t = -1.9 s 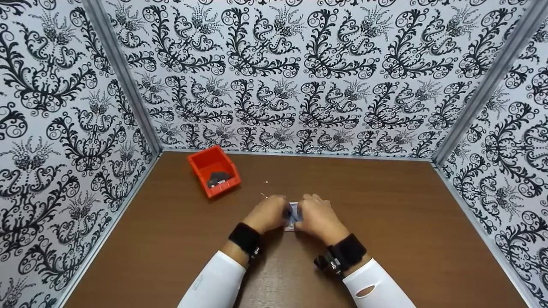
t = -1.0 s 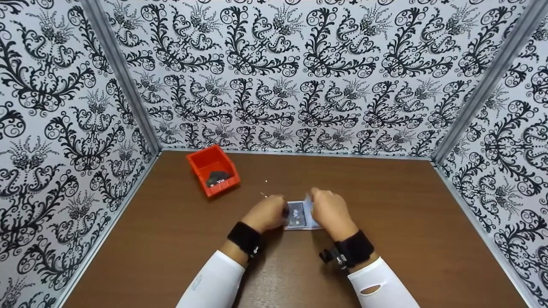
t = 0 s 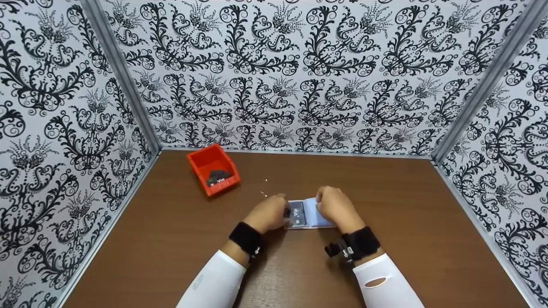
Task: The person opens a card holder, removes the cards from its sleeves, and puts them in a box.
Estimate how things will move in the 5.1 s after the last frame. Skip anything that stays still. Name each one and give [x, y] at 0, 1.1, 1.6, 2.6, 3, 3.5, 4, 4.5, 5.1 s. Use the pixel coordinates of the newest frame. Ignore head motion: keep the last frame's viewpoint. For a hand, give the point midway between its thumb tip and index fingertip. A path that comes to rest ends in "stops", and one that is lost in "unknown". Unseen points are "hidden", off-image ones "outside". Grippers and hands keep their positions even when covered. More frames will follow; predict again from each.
black VIP card: [297, 213] [299, 213] [301, 212] [304, 211] [317, 206] [307, 190] [302, 187] [300, 188] [251, 164]
left hand: [290, 223] [292, 222] [294, 222] [294, 222] [292, 222] [295, 194] [299, 189] [298, 190] [249, 165]
right hand: [321, 207] [309, 209] [308, 208] [309, 208] [321, 203] [315, 190] [309, 187] [307, 188] [309, 195]

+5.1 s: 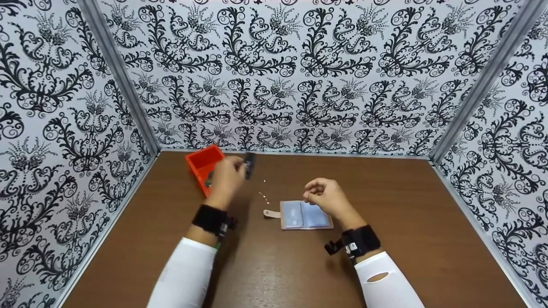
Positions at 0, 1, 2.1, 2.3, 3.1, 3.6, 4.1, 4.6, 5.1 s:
black VIP card: [249, 165] hidden hidden [217, 177] stops
left hand: [247, 166] [220, 166] [244, 168] [261, 180] [285, 210] [285, 221] stops
right hand: [307, 195] [306, 197] [313, 202] [313, 203] [315, 211] [315, 211] stops

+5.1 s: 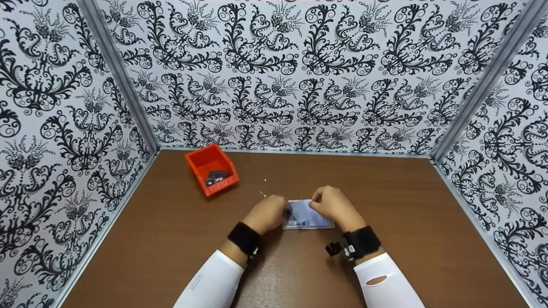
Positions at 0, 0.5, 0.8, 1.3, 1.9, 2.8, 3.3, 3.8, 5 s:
right hand: [314, 207] [301, 218] [304, 218] [316, 209] [328, 216] [306, 211] stops

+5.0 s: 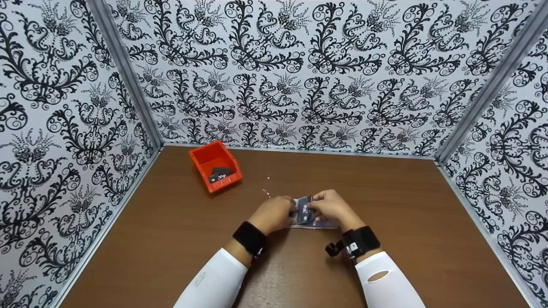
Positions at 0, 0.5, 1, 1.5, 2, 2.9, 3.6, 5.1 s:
black VIP card: [305, 210] [316, 206] [308, 191] [303, 189] [296, 187] [244, 157] hidden [221, 174]
left hand: [296, 222] [295, 218] [300, 192] [300, 190] [295, 187] [243, 158] [222, 164] [269, 190]
right hand: [310, 207] [322, 206] [316, 193] [309, 190] [310, 194] [322, 212] stops

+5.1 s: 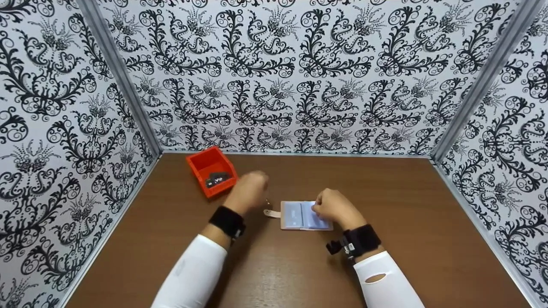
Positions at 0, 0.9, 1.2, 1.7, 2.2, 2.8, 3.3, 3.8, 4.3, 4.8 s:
left hand: [265, 193] [285, 221] [286, 220] [286, 219] [287, 221] [286, 219] [286, 221] stops
right hand: [318, 213] [318, 212] [318, 212] [319, 212] [315, 211] [300, 218] [313, 209] [325, 213] [323, 214] [305, 213]

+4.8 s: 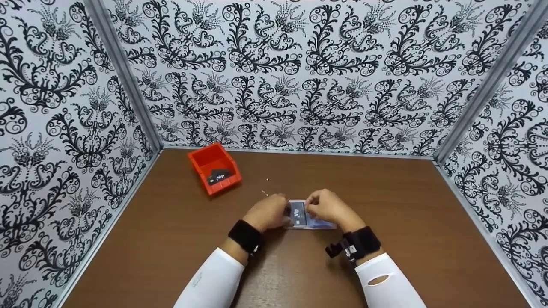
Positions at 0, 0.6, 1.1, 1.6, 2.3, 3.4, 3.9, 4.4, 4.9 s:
black VIP card: [298, 214] [300, 213] [303, 213] [303, 213] [303, 213] [305, 190] [302, 189] [292, 181] [269, 173]
left hand: [291, 223] [293, 222] [297, 222] [296, 222] [293, 224] [297, 188] [299, 191] [289, 184] [266, 174]
right hand: [309, 212] [311, 212] [310, 207] [311, 209] [308, 213] [313, 191] [310, 191] [308, 195] [315, 205]

